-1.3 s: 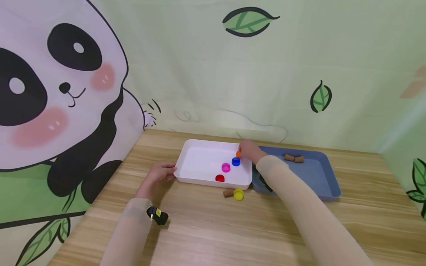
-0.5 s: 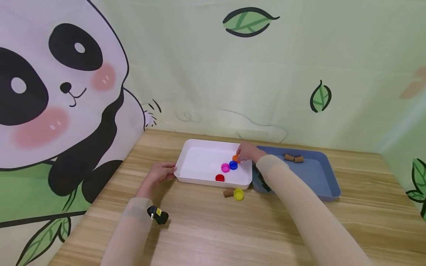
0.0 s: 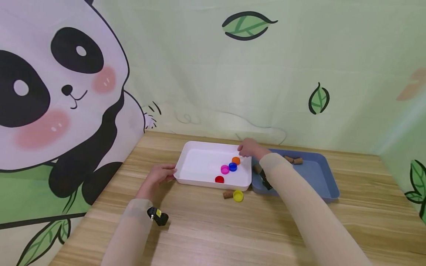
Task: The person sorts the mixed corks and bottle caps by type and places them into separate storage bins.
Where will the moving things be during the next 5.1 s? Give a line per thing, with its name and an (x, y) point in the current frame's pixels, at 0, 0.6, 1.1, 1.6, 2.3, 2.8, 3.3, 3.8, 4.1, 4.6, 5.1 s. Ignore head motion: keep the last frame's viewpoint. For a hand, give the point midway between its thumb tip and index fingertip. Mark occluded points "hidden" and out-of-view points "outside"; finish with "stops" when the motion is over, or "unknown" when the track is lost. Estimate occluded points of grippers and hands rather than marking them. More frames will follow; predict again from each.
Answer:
yellow bottle cap: (238, 196) (238, 196) (238, 196) (238, 196) (238, 195) (238, 195) (238, 195) (240, 195) (241, 195) (242, 190) (245, 172)
right hand: (234, 151) (241, 135) (250, 159) (244, 182) (237, 195) (236, 196) (235, 195) (237, 196) (238, 192) (238, 187) (241, 170)

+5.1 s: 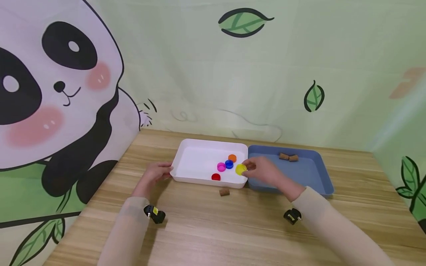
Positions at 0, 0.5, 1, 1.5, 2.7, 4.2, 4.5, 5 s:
yellow bottle cap: (241, 169) (242, 157) (242, 139) (242, 127) (221, 127) (209, 163) (209, 164) (211, 168)
right hand: (238, 168) (239, 155) (239, 139) (239, 127) (220, 127) (207, 161) (208, 161) (209, 164)

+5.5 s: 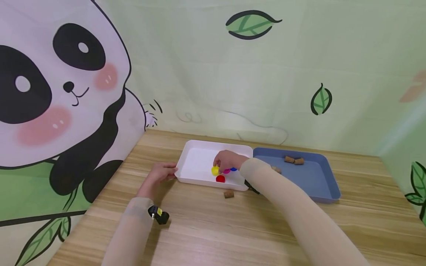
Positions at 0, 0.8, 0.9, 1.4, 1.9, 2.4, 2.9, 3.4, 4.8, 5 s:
brown cork: (229, 194) (229, 194) (229, 194) (229, 194) (229, 194) (229, 194) (229, 195) (233, 197) (239, 194) (240, 193)
right hand: (214, 167) (217, 147) (218, 145) (228, 159) (227, 182) (226, 190) (226, 191) (230, 194) (236, 192) (237, 189)

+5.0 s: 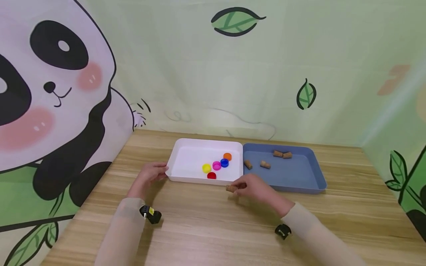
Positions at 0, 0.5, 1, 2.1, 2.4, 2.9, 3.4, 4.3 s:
brown cork: (231, 188) (235, 187) (245, 182) (267, 160) (276, 154) (282, 145) (285, 150) hidden
right hand: (228, 186) (232, 184) (241, 180) (263, 160) (270, 154) (276, 146) (279, 150) unknown

